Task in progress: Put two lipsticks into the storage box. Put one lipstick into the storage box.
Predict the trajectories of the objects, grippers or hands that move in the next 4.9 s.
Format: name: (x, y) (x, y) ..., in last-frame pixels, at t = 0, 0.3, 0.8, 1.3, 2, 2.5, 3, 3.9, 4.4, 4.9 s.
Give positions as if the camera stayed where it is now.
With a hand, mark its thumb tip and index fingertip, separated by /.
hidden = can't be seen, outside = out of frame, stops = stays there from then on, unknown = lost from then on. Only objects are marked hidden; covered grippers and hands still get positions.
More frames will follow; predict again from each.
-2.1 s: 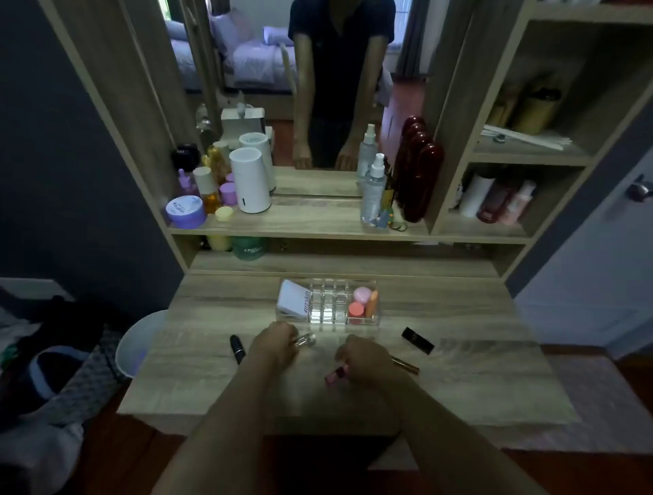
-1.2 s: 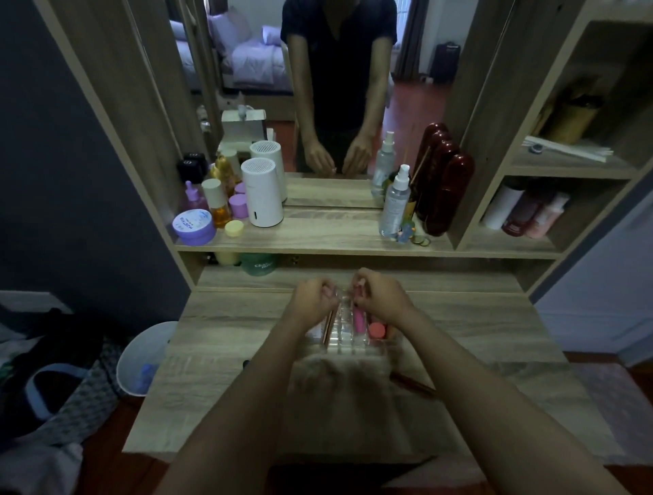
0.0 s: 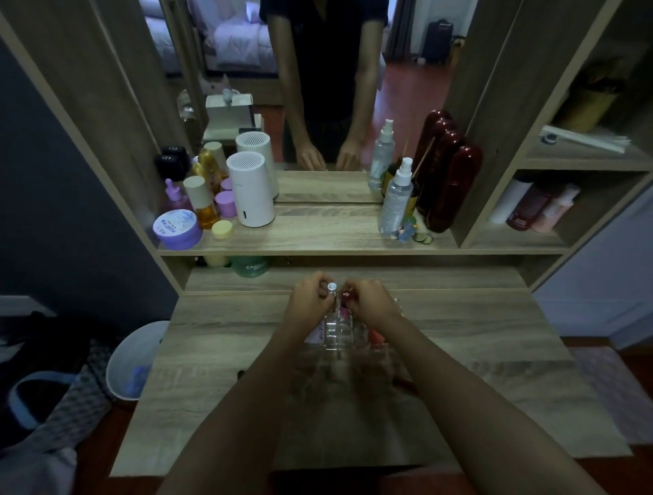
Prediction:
slim copper lipstick: (405, 385) (405, 385) (405, 385) (401, 364) (366, 285) (358, 300) stops
rounded black lipstick: (241, 375) (241, 375) (241, 375) (241, 375) (250, 392) (252, 395) (256, 390) (308, 369) (319, 323) (326, 308)
square black lipstick: (443, 363) (443, 363) (443, 363) (443, 363) (443, 363) (443, 363) (443, 363) (442, 363) (419, 329) (362, 314)
left hand: (330, 294)/(331, 284) (330, 294)/(331, 280) (338, 293)/(335, 276) (295, 282)/(286, 263) (249, 364)/(234, 371) (256, 369)/(236, 371) (265, 382)/(249, 374) (311, 368)/(302, 359) (317, 323)/(314, 310) (320, 313)/(322, 300)
right hand: (351, 300)/(344, 293) (365, 299)/(360, 281) (423, 383)/(421, 378) (407, 362)/(403, 364) (371, 290)/(372, 277) (361, 307)/(359, 295) (381, 304)/(379, 285) (445, 372)/(444, 360) (426, 338)/(424, 326) (363, 320)/(364, 309)

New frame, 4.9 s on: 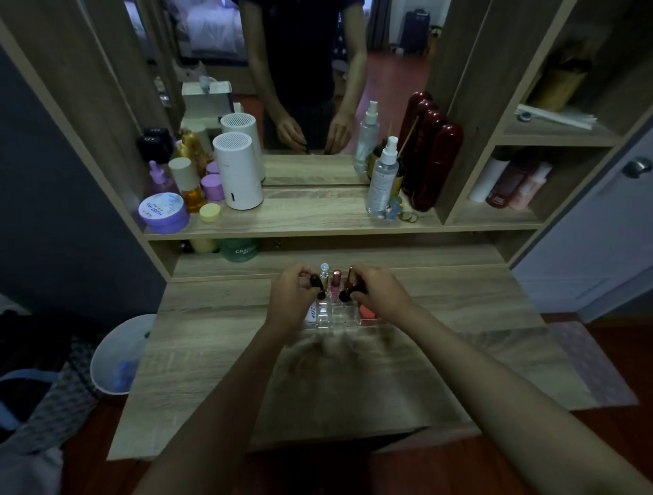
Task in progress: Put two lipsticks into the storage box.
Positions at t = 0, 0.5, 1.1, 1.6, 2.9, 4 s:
square black lipstick: (352, 292) (338, 294) (336, 295) (337, 295) (352, 269) (337, 296)
left hand: (312, 290)/(314, 278) (320, 296)/(324, 287) (321, 299)/(325, 292) (324, 297)/(325, 289) (344, 266)/(341, 265) (317, 300)/(316, 288)
right hand: (354, 296)/(355, 285) (343, 292)/(336, 289) (343, 296)/(330, 289) (346, 294)/(333, 287) (356, 271)/(348, 269) (341, 298)/(342, 288)

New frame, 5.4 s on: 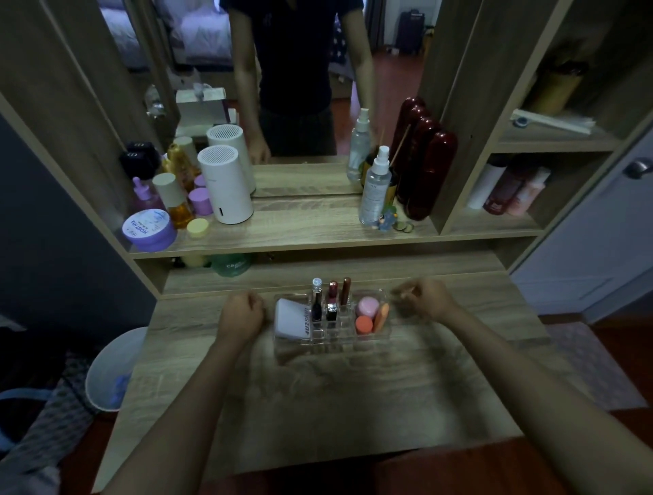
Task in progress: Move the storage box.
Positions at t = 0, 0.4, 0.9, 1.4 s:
clear acrylic storage box: (332, 319) (331, 320) (336, 319) (395, 315)
left hand: (256, 301)/(257, 303) (269, 333)/(272, 331) (283, 334)/(284, 331) (338, 328)/(340, 325)
right hand: (405, 294)/(401, 293) (392, 323)/(390, 330) (390, 320)/(395, 331) (446, 319)/(448, 326)

